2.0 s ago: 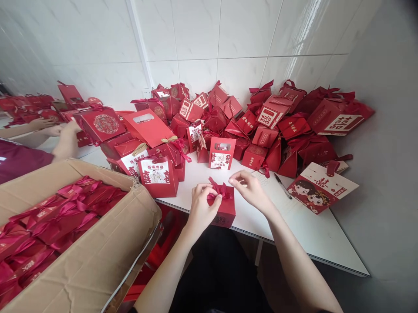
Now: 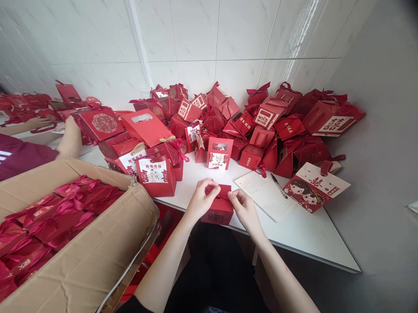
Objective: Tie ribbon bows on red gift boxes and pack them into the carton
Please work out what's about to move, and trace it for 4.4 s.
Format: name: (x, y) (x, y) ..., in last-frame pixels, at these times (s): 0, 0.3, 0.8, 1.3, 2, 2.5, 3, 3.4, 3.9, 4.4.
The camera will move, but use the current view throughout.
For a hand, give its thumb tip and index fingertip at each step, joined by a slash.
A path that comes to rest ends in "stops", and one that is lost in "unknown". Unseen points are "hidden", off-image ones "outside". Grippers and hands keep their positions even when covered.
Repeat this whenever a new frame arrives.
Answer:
red gift box with ribbon bow: (218, 205) (216, 205) (219, 205) (218, 205) (206, 201) (208, 201) (210, 200) (212, 199) (228, 196) (239, 202)
left hand: (216, 188)/(216, 186) (205, 189)/(199, 200) (207, 191)/(199, 202) (205, 191)/(198, 203) (182, 190)/(181, 185) (197, 193)/(195, 188) (200, 186)/(198, 193) (199, 189)/(199, 193) (230, 218)/(240, 217) (230, 242)/(196, 164)
right hand: (229, 191)/(231, 202) (224, 193)/(230, 203) (229, 192)/(234, 202) (232, 194)/(240, 206) (228, 226)/(226, 242) (208, 198)/(216, 180) (205, 210)/(218, 177) (209, 211)/(230, 180) (217, 214)/(260, 187) (230, 224)/(288, 188)

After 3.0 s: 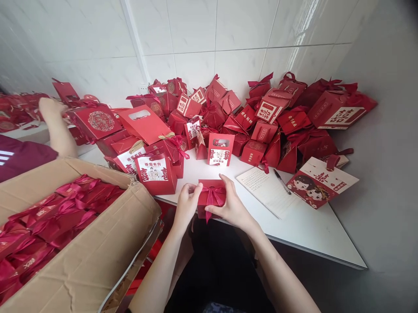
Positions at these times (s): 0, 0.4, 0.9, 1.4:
red gift box with ribbon bow: (212, 197) (214, 197) (230, 194) (241, 200)
left hand: (201, 184)/(199, 191) (200, 186)/(199, 190) (232, 218)/(242, 217) (232, 243)/(195, 162)
right hand: (206, 207)/(219, 174) (210, 209)/(231, 176) (219, 212)/(263, 184) (232, 223)/(294, 186)

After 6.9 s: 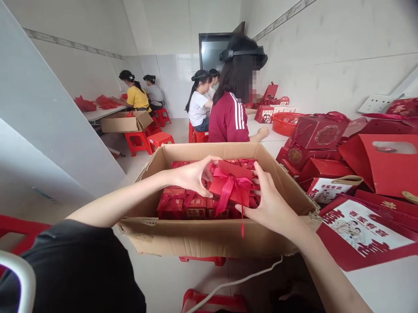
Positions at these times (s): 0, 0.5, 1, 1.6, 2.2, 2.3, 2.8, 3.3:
red gift box with ribbon bow: (232, 184) (247, 187) (261, 192) (278, 198) (273, 201) (272, 201) (276, 203) (277, 205)
left hand: (212, 198)/(224, 161) (214, 214)/(224, 200) (209, 210)/(222, 192) (261, 204)/(265, 195) (257, 201)/(263, 191) (257, 201)/(263, 192) (253, 198)/(265, 193) (249, 194)/(264, 195)
right hand: (238, 203)/(252, 165) (252, 198)/(261, 169) unknown

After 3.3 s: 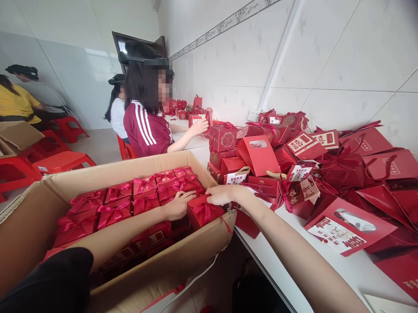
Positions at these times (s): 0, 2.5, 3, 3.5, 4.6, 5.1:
right hand: (210, 203)/(211, 207) outside outside outside outside outside

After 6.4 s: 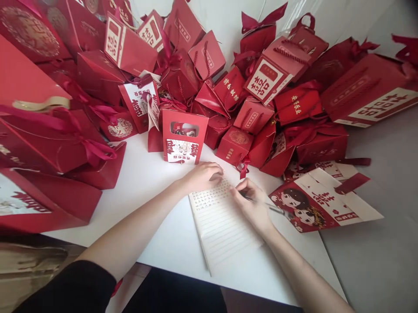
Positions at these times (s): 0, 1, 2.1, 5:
black and clear pen: (266, 205) (256, 193) (266, 201) hidden
lined paper notepad: (223, 223) (224, 227) (224, 223) outside
right hand: (232, 185)/(240, 192) (226, 191)/(236, 202) (241, 180)/(246, 182) unknown

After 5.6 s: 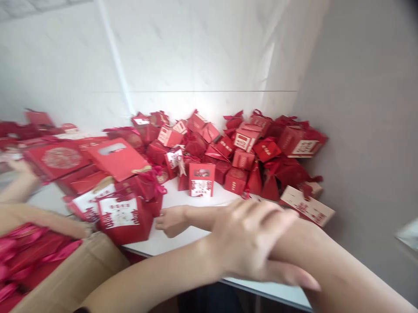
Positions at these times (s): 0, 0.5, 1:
left hand: (330, 290)/(293, 214) (255, 246)/(260, 214) (190, 204)/(197, 189)

